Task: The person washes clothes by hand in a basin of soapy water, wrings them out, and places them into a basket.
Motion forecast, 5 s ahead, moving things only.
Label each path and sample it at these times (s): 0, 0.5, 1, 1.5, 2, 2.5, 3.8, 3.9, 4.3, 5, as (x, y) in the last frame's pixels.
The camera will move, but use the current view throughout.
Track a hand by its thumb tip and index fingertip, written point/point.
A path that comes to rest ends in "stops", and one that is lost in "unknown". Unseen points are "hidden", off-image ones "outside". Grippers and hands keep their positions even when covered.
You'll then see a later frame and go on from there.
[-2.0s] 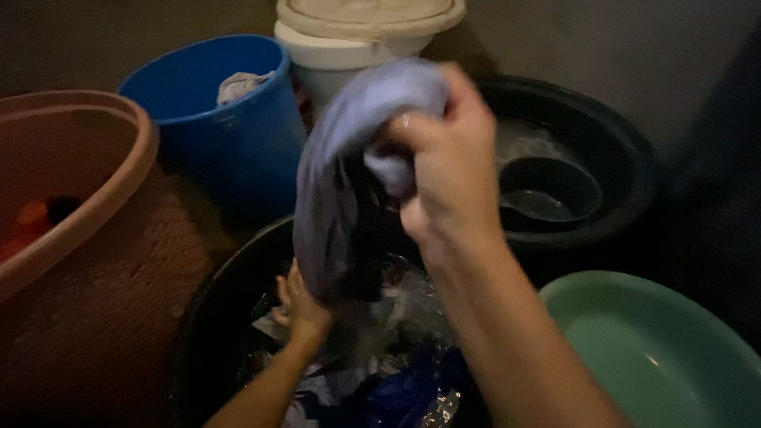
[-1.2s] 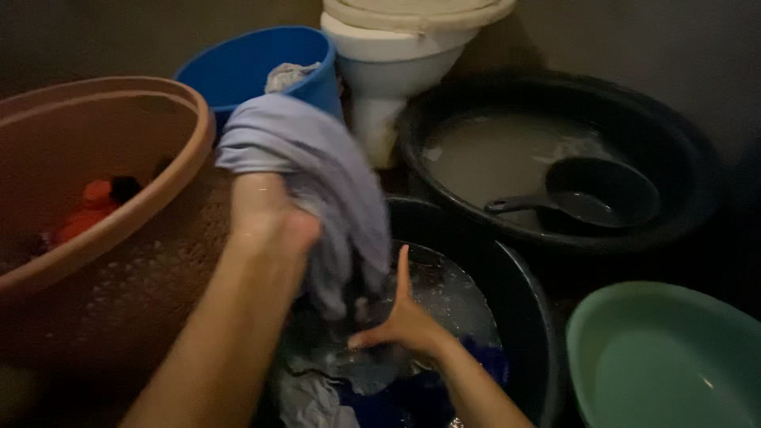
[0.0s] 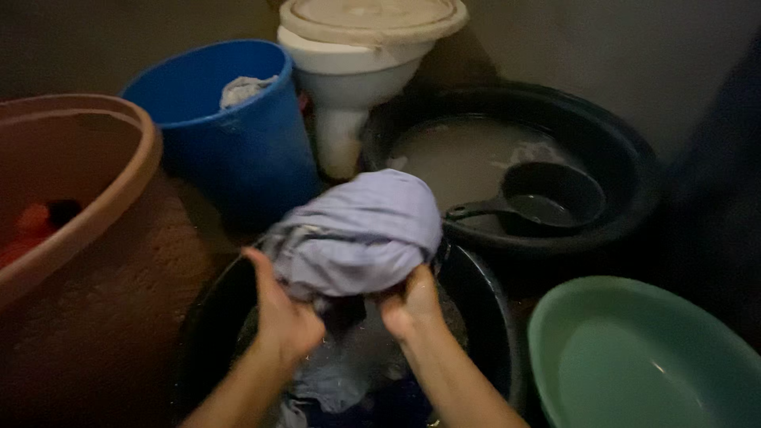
light lavender garment: (354, 238) (320, 245) (326, 290) (313, 276) (349, 271) (362, 275) (382, 334) (385, 327) (381, 285) (374, 187)
left hand: (251, 245)/(312, 235) (267, 209)/(291, 201) (297, 232)/(318, 225) (277, 223)/(303, 210) (305, 262)/(331, 256) (355, 295)/(374, 306) (374, 318)/(390, 340) (372, 317)/(390, 338) (342, 271)/(369, 284) outside
right hand: (408, 248)/(397, 234) (451, 239)/(398, 225) (412, 250)/(359, 253) (425, 263)/(342, 277) (423, 226)/(388, 221) (399, 210)/(380, 222) (388, 285)/(364, 294) (398, 281)/(371, 285) (429, 239)/(395, 232) (402, 148)/(379, 125)

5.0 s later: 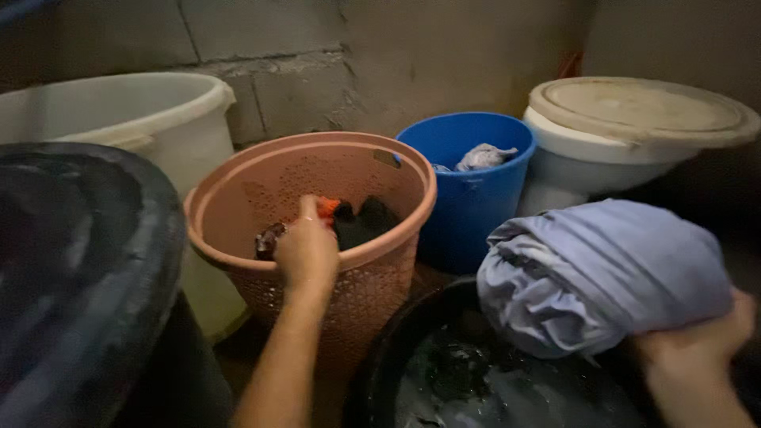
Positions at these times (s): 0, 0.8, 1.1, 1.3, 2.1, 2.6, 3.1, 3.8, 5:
light lavender garment: (601, 276) (302, 217) stops
lavender and royal blue garment: outside outside outside outside outside (514, 415) (575, 333) (520, 383) (567, 381)
left hand: (330, 214)/(325, 211) (341, 224)/(334, 244) (350, 223)/(342, 240) (353, 236)/(345, 241) outside (502, 336)/(505, 351) (502, 303)/(511, 311) (493, 339)/(479, 343) (518, 339)/(534, 353)
right hand: (675, 260)/(640, 227) (389, 188)/(415, 187) (408, 201)/(420, 187) (470, 227)/(469, 220) outside outside/(528, 381) (551, 295)/(560, 289) (564, 391)/(603, 366) (553, 340)/(564, 350)

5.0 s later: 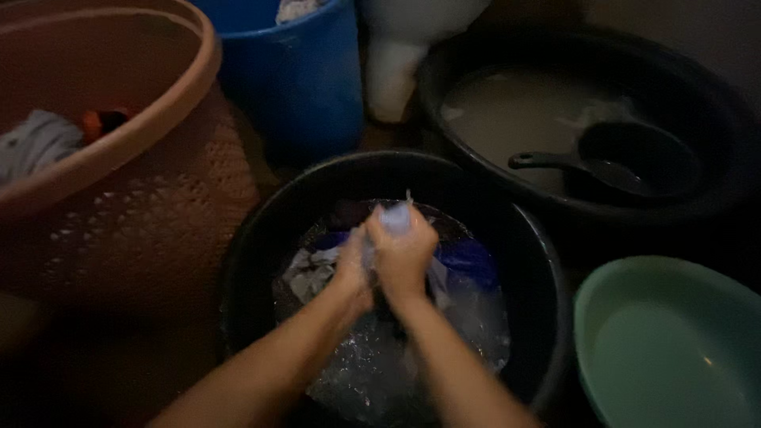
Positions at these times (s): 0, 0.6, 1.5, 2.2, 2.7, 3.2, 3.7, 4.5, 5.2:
lavender and royal blue garment: (386, 250) (349, 224) (371, 248) (345, 286) (365, 311) (400, 139) (365, 225) (340, 162) (382, 279)
left hand: (359, 227)/(382, 235) (255, 155)/(294, 156) (351, 244)/(366, 249) (351, 319)/(370, 273) (391, 358)/(388, 348) (377, 274)/(365, 230) (315, 128)/(336, 143) (229, 89)/(273, 93) (343, 343)/(351, 274)
right hand: (371, 212)/(386, 219) (434, 284)/(441, 268) (356, 221)/(365, 219) (384, 347)/(393, 288) (410, 301)/(404, 283) (493, 13)/outside (426, 240)/(451, 173) (400, 193)/(395, 177) (392, 318)/(383, 290)

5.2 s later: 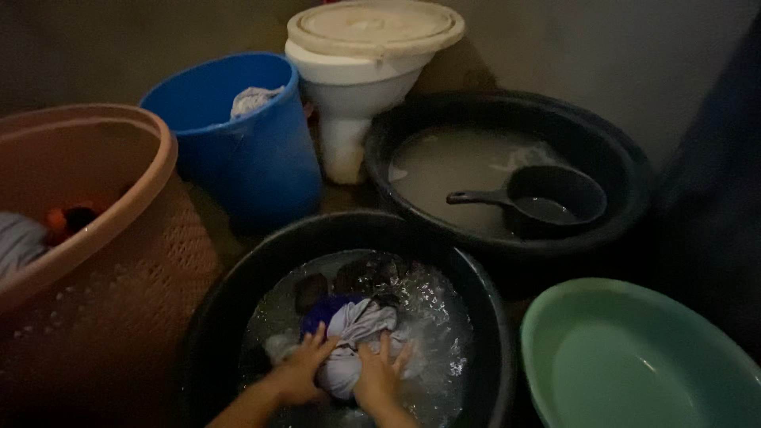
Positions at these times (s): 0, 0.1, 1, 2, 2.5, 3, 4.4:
lavender and royal blue garment: (351, 336) (345, 338) (299, 103) (325, 255) (325, 259) (344, 253) (306, 269)
left hand: (324, 401)/(329, 330) (321, 412)/(329, 335) (357, 352)/(312, 287) (288, 239)/(309, 236) (243, 227)/(277, 217) (274, 281)/(314, 282) (206, 253)/(271, 247)
right hand: (368, 371)/(358, 344) (366, 369)/(357, 343) (369, 55)/(305, 38) (304, 368)/(339, 301) (392, 263)/(378, 256) (413, 240)/(395, 227) (365, 239)/(342, 238)

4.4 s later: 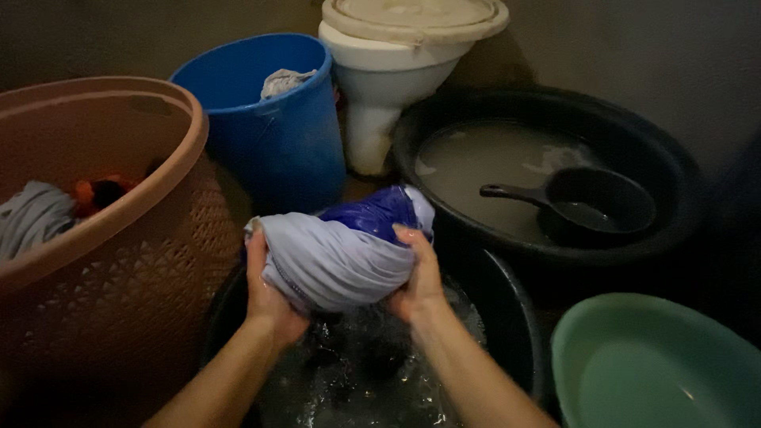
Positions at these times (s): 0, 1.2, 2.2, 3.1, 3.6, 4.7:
lavender and royal blue garment: (342, 252) (313, 218) (365, 284) (337, 279) (193, 98) (69, 210)
left hand: (247, 229)/(306, 227) (329, 204)/(358, 221) (383, 227)/(378, 250) (321, 185)/(348, 219) outside/(52, 34) outside
right hand: (405, 225)/(378, 223) (313, 223)/(301, 141) (335, 393)/(335, 371) (332, 368)/(303, 333) (302, 60)/(281, 63) (263, 240)/(220, 191)

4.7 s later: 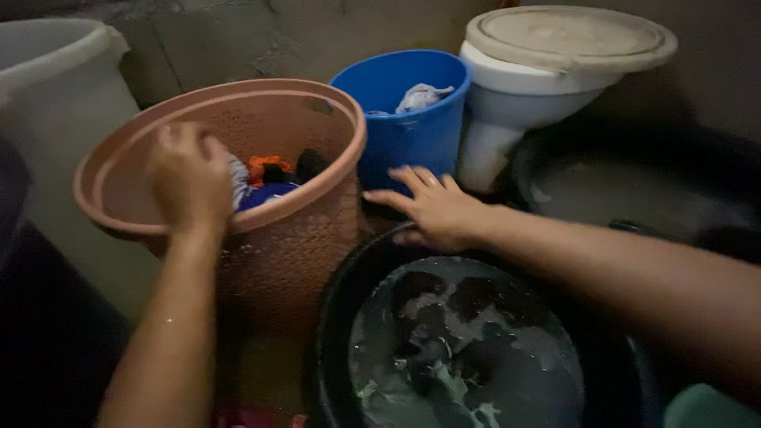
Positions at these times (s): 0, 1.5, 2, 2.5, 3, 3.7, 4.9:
dark brown garment: (464, 309) (431, 304) (459, 275) (453, 298) (460, 317) (482, 316) (484, 280)
left hand: (208, 135)/(202, 132) (350, 226)/(364, 240) (327, 244)/(326, 231) (456, 353)/(448, 316) (469, 280)/(466, 288) (441, 256)/(443, 256) (474, 357)/(469, 317)
right hand: (395, 240)/(369, 193) (478, 314)/(472, 306) (546, 230)/(545, 232) (485, 359)/(480, 304) (482, 343)/(467, 298) (465, 236)/(465, 234) (501, 257)/(491, 233)

